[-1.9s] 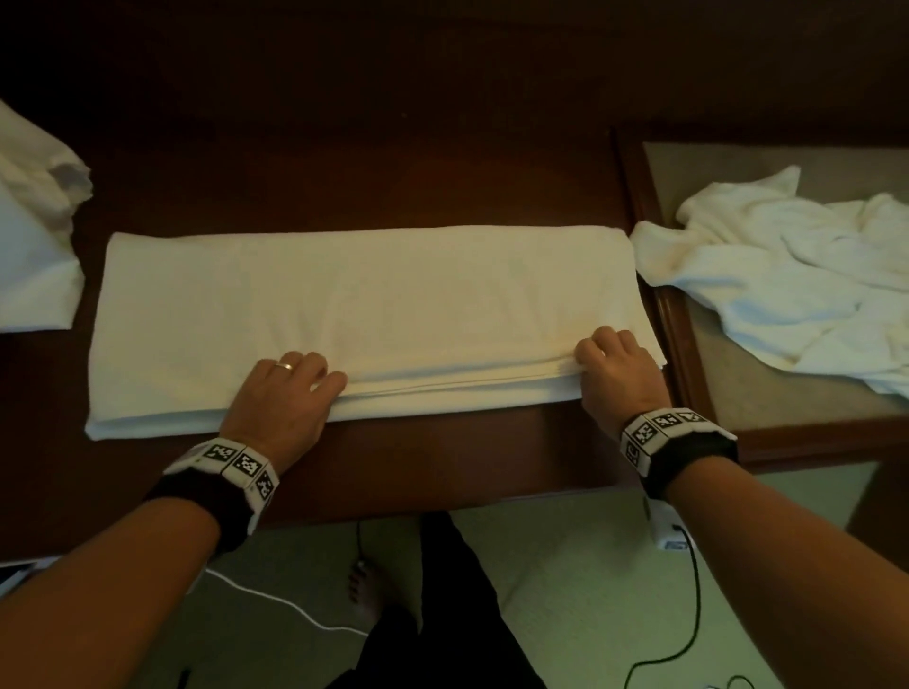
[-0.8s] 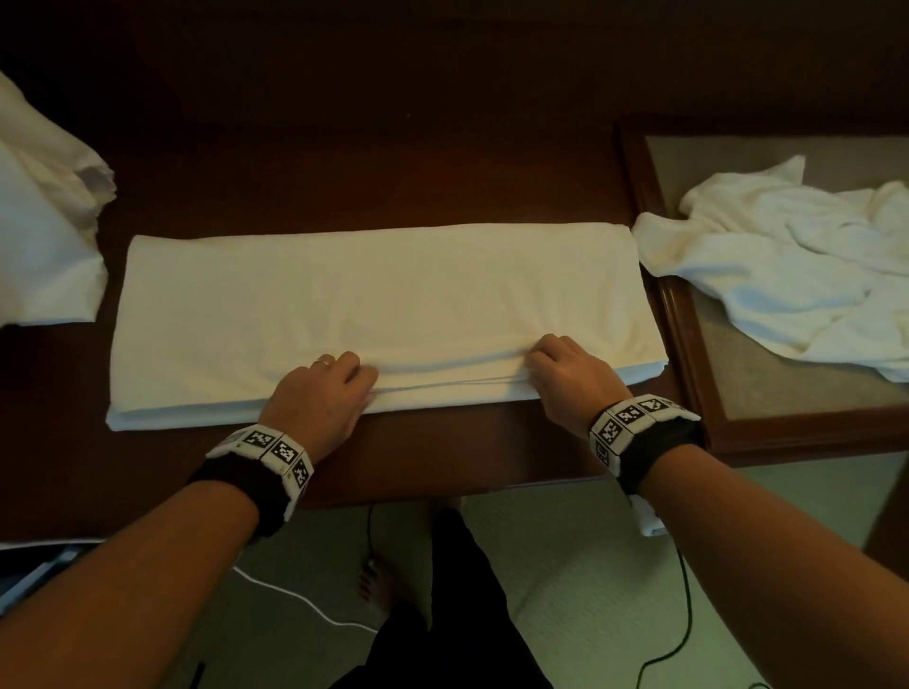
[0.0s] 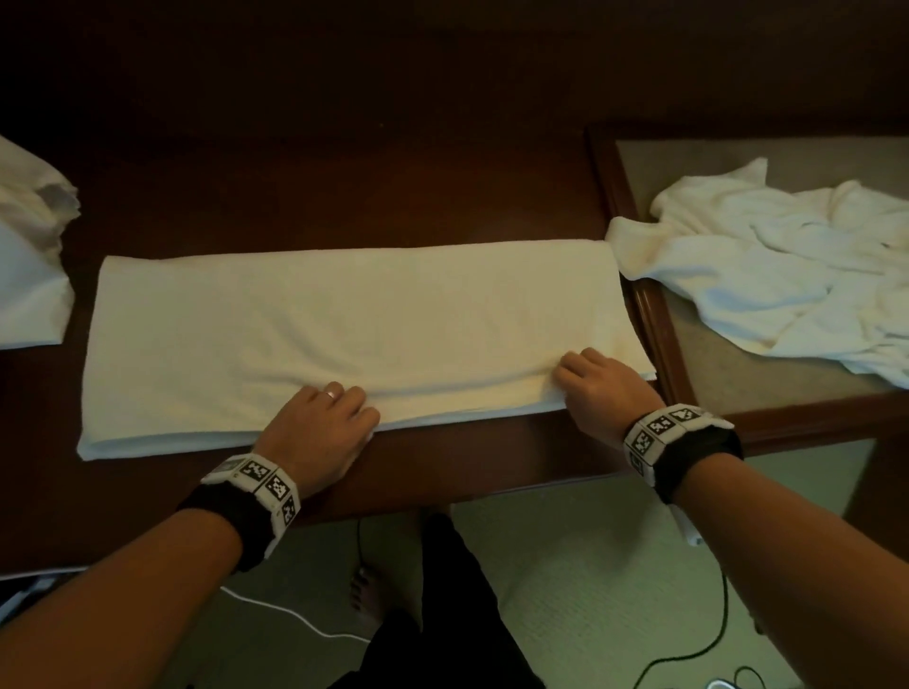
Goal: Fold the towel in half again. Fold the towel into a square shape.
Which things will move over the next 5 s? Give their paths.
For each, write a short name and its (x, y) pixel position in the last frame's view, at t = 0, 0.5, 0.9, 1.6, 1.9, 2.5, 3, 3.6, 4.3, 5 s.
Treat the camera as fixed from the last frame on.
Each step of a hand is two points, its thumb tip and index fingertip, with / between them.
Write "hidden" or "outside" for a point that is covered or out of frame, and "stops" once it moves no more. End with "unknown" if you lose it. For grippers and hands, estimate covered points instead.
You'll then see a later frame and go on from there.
white hotel towel with gold lettering: (362, 338) (356, 337) (375, 339) (340, 362) (341, 360) (388, 334) (531, 257) (514, 283) (506, 311) (503, 319)
left hand: (366, 430)/(357, 421) (370, 442)/(370, 412) (155, 427)/(160, 411) (241, 435)/(222, 375) (355, 415)/(329, 350) (431, 385)/(395, 327) (434, 333)/(422, 315) (437, 378)/(449, 340) (389, 399)/(407, 377) (439, 348)/(403, 330)
right hand: (581, 398)/(565, 389) (594, 424)/(589, 400) (407, 428)/(396, 408) (516, 414)/(529, 408) (584, 387)/(612, 364) (613, 303)/(614, 281) (615, 119)/(625, 93) (537, 387)/(534, 358) (531, 453)/(529, 425) (543, 388)/(577, 394)

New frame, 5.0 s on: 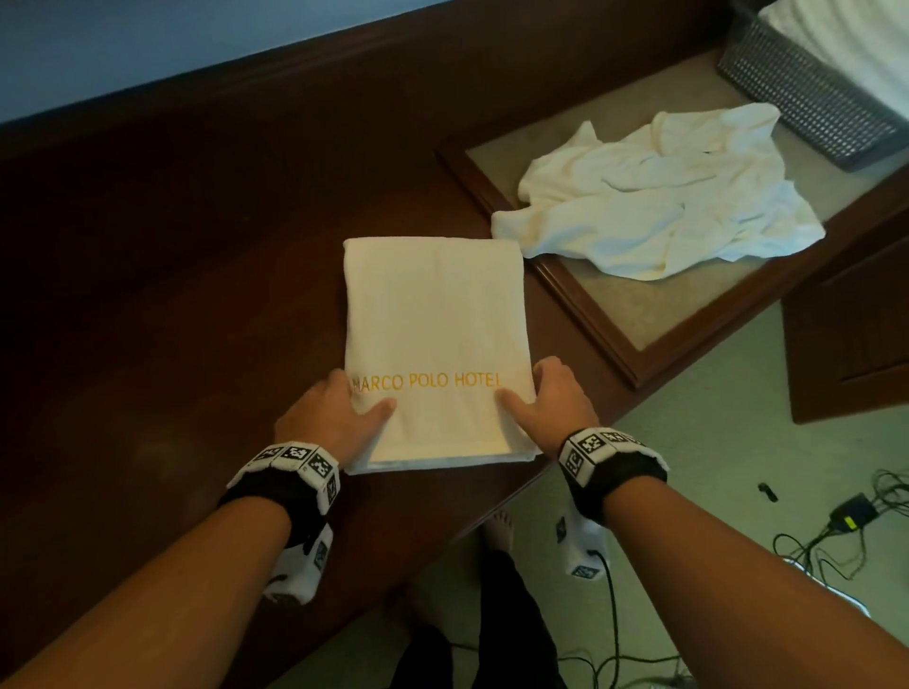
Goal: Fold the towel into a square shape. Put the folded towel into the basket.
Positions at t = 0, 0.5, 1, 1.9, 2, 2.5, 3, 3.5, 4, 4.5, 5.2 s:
white hotel towel with gold lettering: (438, 348) (440, 349) (583, 269) outside outside outside outside outside outside outside outside
left hand: (392, 400)/(352, 399) (402, 378)/(382, 366) (582, 241)/(556, 219) outside outside outside outside outside outside outside outside
right hand: (499, 392)/(530, 383) (486, 379)/(509, 371) (679, 275)/(716, 261) outside outside outside outside outside outside outside outside

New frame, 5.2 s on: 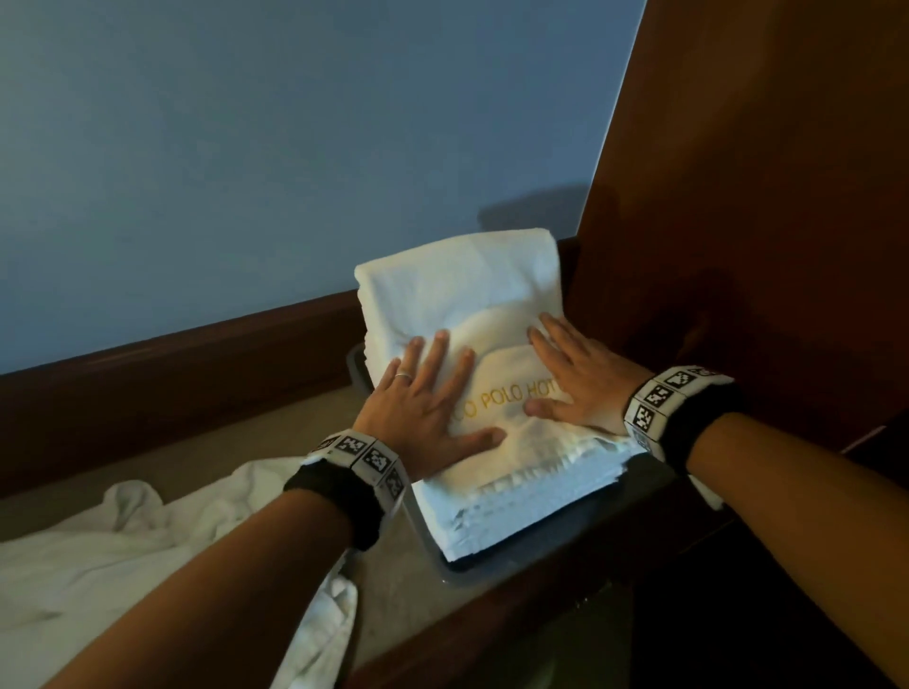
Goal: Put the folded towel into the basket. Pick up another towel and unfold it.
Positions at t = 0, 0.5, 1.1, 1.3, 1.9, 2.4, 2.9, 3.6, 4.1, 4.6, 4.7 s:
white hotel towel with gold lettering: (142, 561) (142, 561) (142, 561) (142, 561) (139, 559) outside hidden hidden hidden hidden hidden
left hand: (503, 436)/(471, 349) (351, 494)/(359, 433) (97, 659)/(107, 629) (136, 615)/(140, 600) (246, 523)/(242, 519) (188, 420)/(209, 427) outside unknown
right hand: (524, 404)/(530, 331) (516, 413)/(519, 384) (277, 544)/(298, 547) (309, 533)/(326, 534) (340, 489)/(358, 497) (258, 434)/(236, 422) outside unknown

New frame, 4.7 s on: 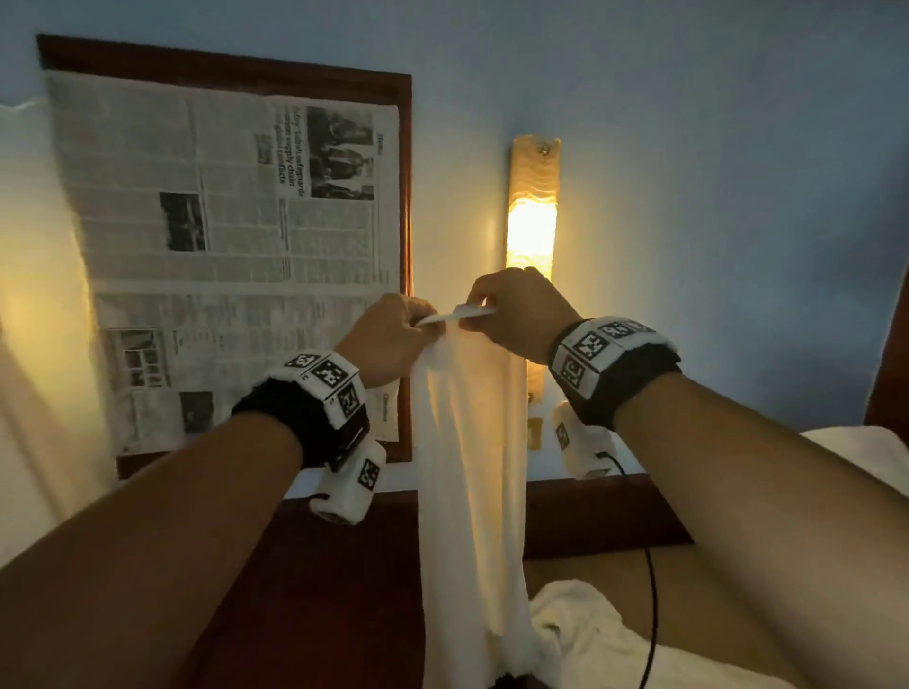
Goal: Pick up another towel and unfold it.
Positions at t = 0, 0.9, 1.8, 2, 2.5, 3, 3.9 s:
white hotel towel with gold lettering: (473, 526) (365, 565) (502, 524) (507, 548) (455, 573) (399, 560) (330, 626)
left hand: (440, 324)/(444, 339) (346, 277)/(351, 303) (461, 292)/(469, 320) (469, 294)/(463, 313) (419, 292)/(432, 321) (316, 274)/(340, 305) (291, 310)/(325, 337)
right hand: (462, 317)/(467, 312) (437, 428)/(446, 455) (476, 291)/(501, 318) (480, 288)/(507, 318) (438, 304)/(465, 335) (492, 393)/(490, 419) (393, 453)/(417, 473)

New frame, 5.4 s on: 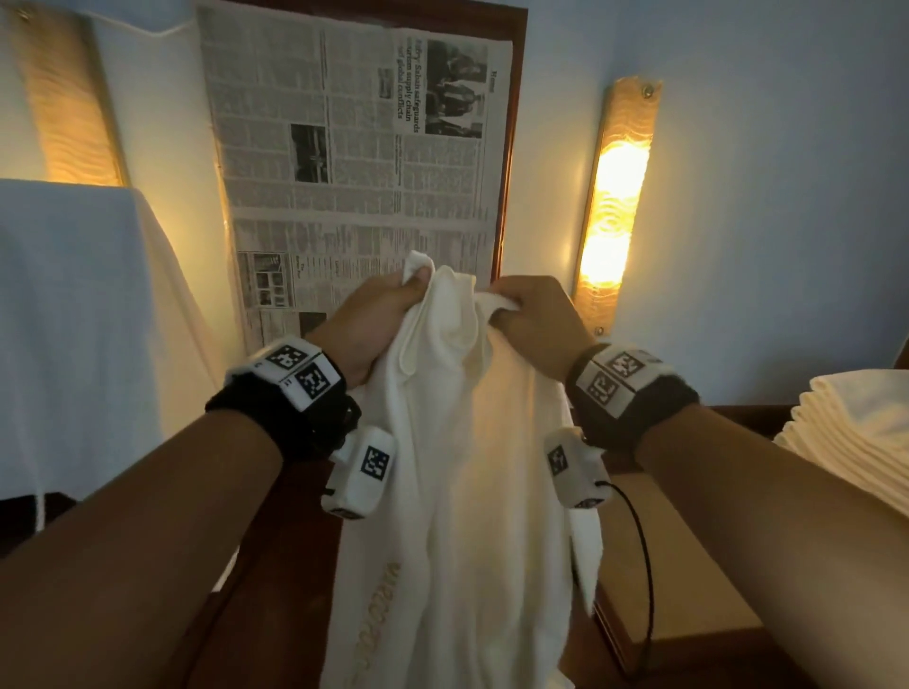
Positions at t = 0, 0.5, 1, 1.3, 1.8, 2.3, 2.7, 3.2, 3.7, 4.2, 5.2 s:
white hotel towel with gold lettering: (462, 504) (463, 493) (468, 506) (493, 520) (470, 493) (477, 498) (509, 365) (503, 327) (485, 337) (483, 351) (492, 517)
left hand: (434, 265)/(451, 299) (434, 216)/(458, 250) (439, 255)/(468, 284) (481, 277)/(502, 299) (473, 210)/(483, 259) (467, 205)/(486, 250) (422, 75)/(452, 83) (477, 29)/(497, 44) (482, 56)/(494, 72) (481, 77)/(488, 148) (515, 262)/(517, 296)
right hand: (484, 308)/(481, 315) (517, 390)/(528, 407) (511, 275)/(501, 282) (488, 246)/(513, 270) (596, 424)/(611, 425) (630, 234)/(611, 237) (507, 52)/(505, 77) (511, 10)/(500, 35) (502, 24)/(490, 49) (489, 89)/(493, 107) (527, 271)/(523, 291)

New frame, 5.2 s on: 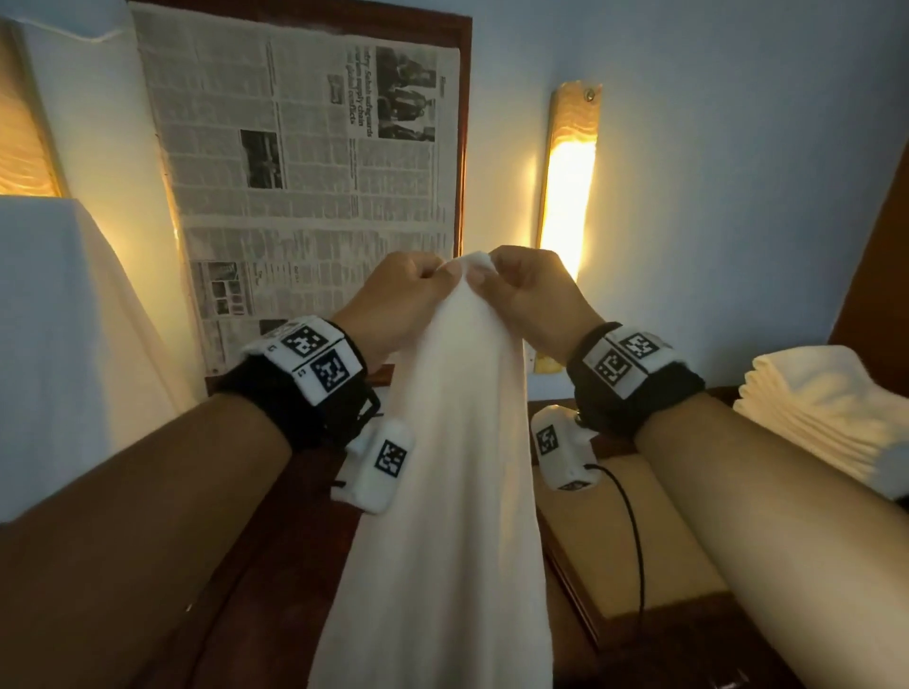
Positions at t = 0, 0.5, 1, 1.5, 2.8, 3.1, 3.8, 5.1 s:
white hotel towel with gold lettering: (452, 504) (461, 557) (444, 549) (454, 616) (469, 563) (466, 590) (475, 560) (490, 452)
left hand: (462, 260)/(465, 292) (472, 289)/(469, 318) (388, 241)/(390, 274) (454, 309)/(445, 341) (406, 275)/(403, 289) (453, 320)/(431, 345) (500, 341)/(500, 366) (441, 399)/(436, 415)
right hand: (473, 268)/(472, 287) (503, 361)/(490, 378) (593, 559)/(604, 582) (625, 562)/(629, 572) (632, 624)/(636, 647) (669, 669)/(675, 674) (509, 350)/(507, 360) (583, 197)/(560, 192)

